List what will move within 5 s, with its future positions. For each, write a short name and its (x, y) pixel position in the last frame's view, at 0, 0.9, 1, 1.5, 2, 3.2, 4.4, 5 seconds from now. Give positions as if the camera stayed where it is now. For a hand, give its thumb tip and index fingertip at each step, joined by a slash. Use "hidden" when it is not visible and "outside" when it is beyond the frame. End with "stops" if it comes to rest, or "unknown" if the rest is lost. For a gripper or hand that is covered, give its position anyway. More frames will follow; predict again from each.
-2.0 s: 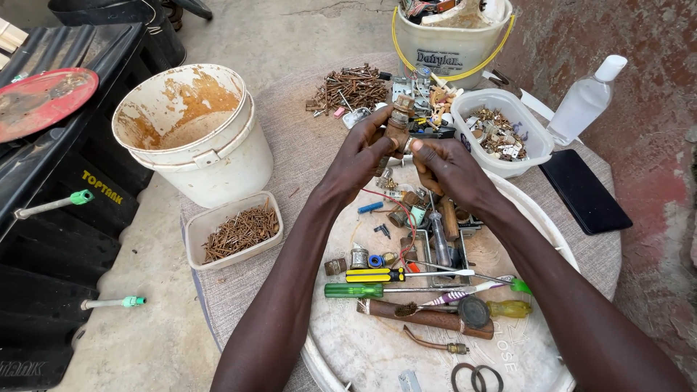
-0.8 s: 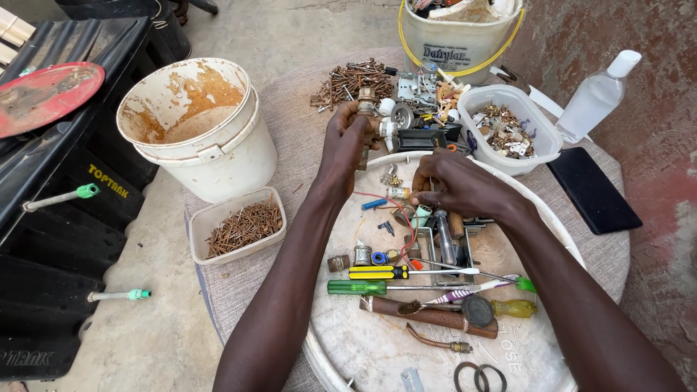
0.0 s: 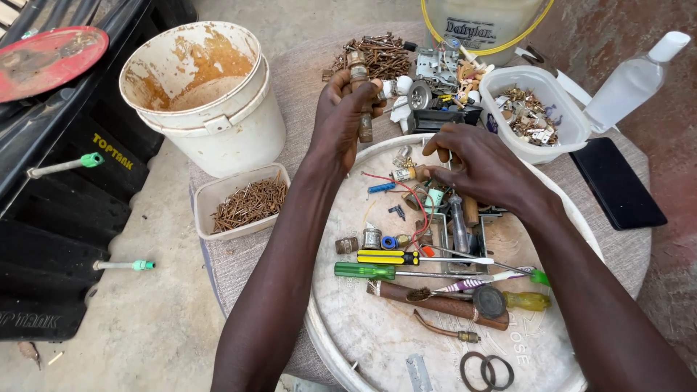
rusty T-shaped pipe fitting: (363, 93) (359, 102) (358, 101) (359, 95) (384, 95) (404, 101) stops
silver pipe connector with white end: (372, 237) (375, 228) (374, 215) (399, 161) (453, 103) (454, 115) stops
left hand: (379, 84)/(366, 71) (376, 91)/(352, 79) (373, 90)/(356, 80) (360, 88)/(357, 72) (397, 97)/(390, 67) (417, 111)/(405, 70) (411, 108)/(408, 80) (417, 109)/(412, 77)
right hand: (426, 174)/(429, 159) (387, 223)/(366, 229) (379, 215)/(365, 215) (406, 170)/(389, 153) (446, 119)/(457, 92) (467, 92)/(450, 138) (446, 119)/(442, 99) (445, 127)/(451, 102)

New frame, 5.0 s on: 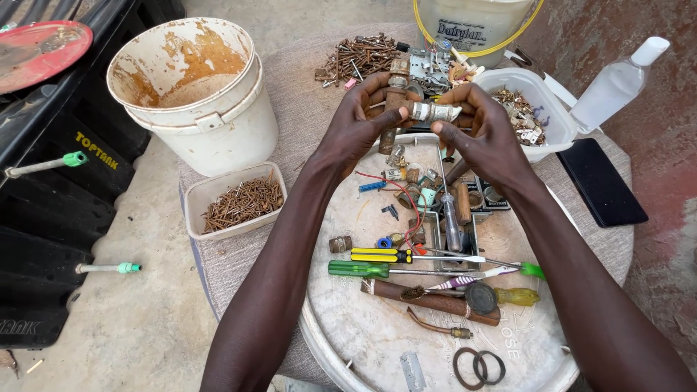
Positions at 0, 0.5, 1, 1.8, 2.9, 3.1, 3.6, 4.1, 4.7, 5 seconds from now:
rusty T-shaped pipe fitting: (394, 105) (392, 103) (392, 102) (397, 105) (390, 105) (393, 105) (391, 100) (396, 105) (386, 93) (353, 95)
silver pipe connector with white end: (443, 112) (441, 112) (442, 112) (440, 120) (431, 127) (431, 128) (435, 119) (435, 125) (434, 111) (398, 96)
left hand: (410, 110)/(405, 78) (405, 111)/(400, 82) (401, 111)/(398, 79) (409, 112)/(397, 73) (402, 108)/(405, 85) (407, 111)/(414, 86) (404, 105)/(407, 79) (405, 107)/(418, 97) (398, 98)/(395, 62) (360, 93)/(345, 67)
right hand: (438, 128)/(443, 104) (432, 134)/(435, 104) (427, 135)/(436, 96) (450, 99)/(440, 144) (420, 130)/(428, 125) (420, 126)/(425, 142) (417, 134)/(433, 127) (424, 125)/(446, 146) (434, 119)/(430, 110) (409, 221)/(401, 224)

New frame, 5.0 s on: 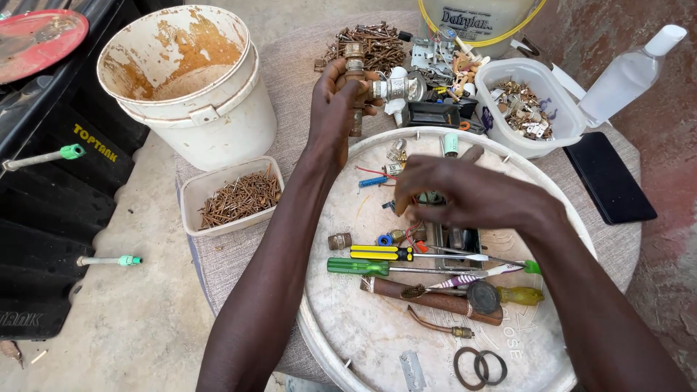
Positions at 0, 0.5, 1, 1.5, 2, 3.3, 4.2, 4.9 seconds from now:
rusty T-shaped pipe fitting: (355, 87) (353, 87) (352, 92) (358, 162) (366, 188) stops
silver pipe connector with white end: (402, 88) (396, 79) (400, 91) (389, 166) (402, 176) stops
short rusty metal pipe coupling: hidden hidden (404, 208) (414, 196) hidden (433, 162) (434, 167) (446, 171)
thin red wire with small components: (374, 171) (374, 171) (387, 165) (412, 188) (415, 191) (448, 165) (418, 162) (446, 140)
left hand: (363, 85)/(347, 58) (356, 82)/(356, 68) (363, 80)/(359, 68) (371, 141)/(362, 143) (342, 203)/(354, 189) (394, 108)/(404, 88) (400, 125)/(408, 126) (408, 155)/(418, 144)
right hand: (413, 218)/(405, 221) (432, 249)/(401, 226) (420, 223)/(387, 202) (422, 210)/(391, 189) (414, 213)/(410, 200) (436, 186)/(407, 155) (426, 175)/(415, 168) (439, 188)/(425, 174)

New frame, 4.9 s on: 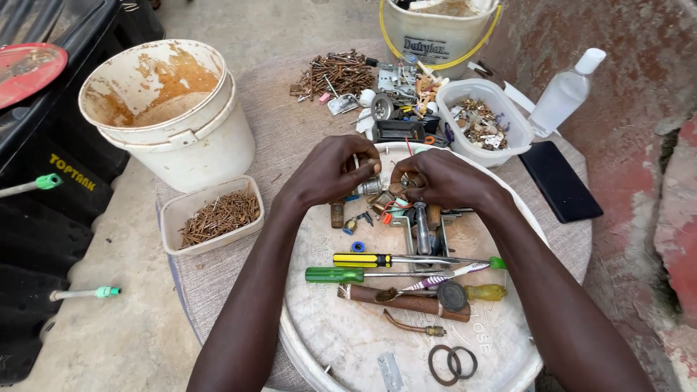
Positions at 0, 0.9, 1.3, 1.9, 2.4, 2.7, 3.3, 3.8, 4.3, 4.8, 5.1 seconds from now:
short brownish threaded pipe fitting: hidden hidden hidden (371, 150) (367, 154) (360, 121) (358, 119) (372, 134) stops
short rusty metal pipe coupling: (412, 181) hidden hidden (393, 140) (386, 139) (386, 138) (385, 136) (394, 133) stops
thin red wire with small components: (408, 152) (387, 158) (383, 158) (400, 184) stops
left hand: (374, 167)/(384, 157) (379, 158)/(379, 158) (373, 148)/(375, 149) (366, 141)/(385, 131) (376, 143)/(389, 138) (358, 124)/(369, 122) (353, 125)/(362, 113) (366, 133)/(374, 130) (373, 144)/(382, 128) stops
right hand: (406, 196)/(393, 185) (366, 209)/(396, 203) (383, 200)/(392, 193) (399, 157)/(380, 124) (390, 153)/(382, 105) (371, 152)/(377, 127) (386, 147)/(392, 130) (397, 144)/(393, 126) stops

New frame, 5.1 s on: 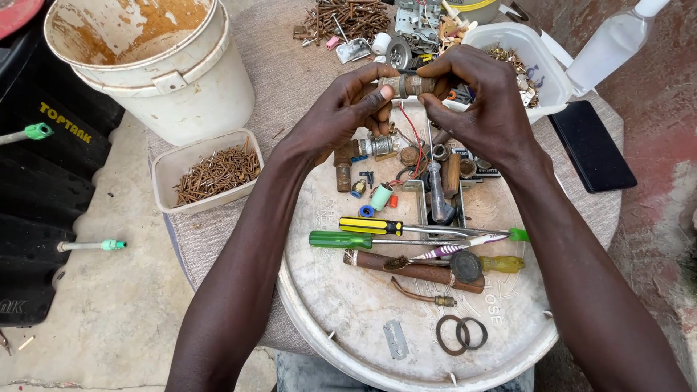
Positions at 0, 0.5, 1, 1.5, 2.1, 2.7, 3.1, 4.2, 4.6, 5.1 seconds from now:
left hand: (392, 93)/(403, 79) (394, 93)/(405, 81) (399, 95)/(410, 90) (387, 79)/(399, 101) (389, 81)/(392, 100) (384, 75)/(386, 104) (389, 79)/(388, 101) (397, 88)/(406, 86) (400, 89)/(405, 93) (393, 79)/(399, 90)
right hand: (418, 94)/(419, 76) (416, 86)/(428, 102) (430, 67)/(444, 117) (407, 98)/(411, 78) (405, 101)/(412, 91) (403, 101)/(406, 79) (400, 102)/(408, 83) (411, 84)/(417, 106) (424, 69)/(434, 118) (399, 98)/(412, 85)

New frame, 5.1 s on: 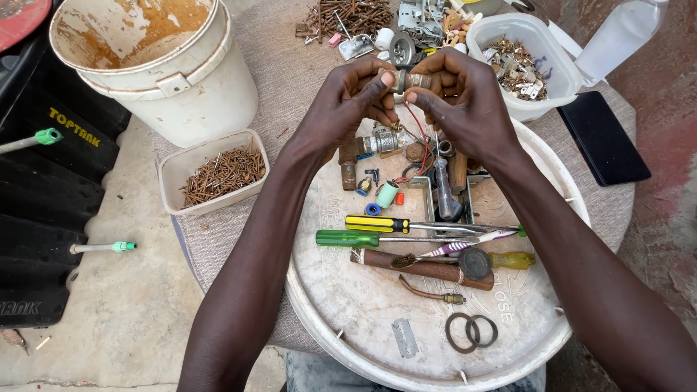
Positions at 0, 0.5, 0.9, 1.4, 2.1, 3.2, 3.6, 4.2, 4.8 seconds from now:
left hand: (396, 75)/(402, 85) (395, 76)/(401, 88) (391, 73)/(390, 95) (389, 73)/(382, 103) (397, 78)/(406, 81) (391, 73)/(398, 87) (391, 72)/(399, 88) (390, 69)/(393, 100) (389, 68)/(391, 99)
right hand: (402, 93)/(416, 80) (409, 91)/(411, 75) (408, 94)/(409, 67) (403, 102)/(406, 74) (409, 92)/(413, 70) (411, 84)/(411, 61) (403, 90)/(409, 66) (406, 92)/(412, 74) (407, 91)/(409, 72)

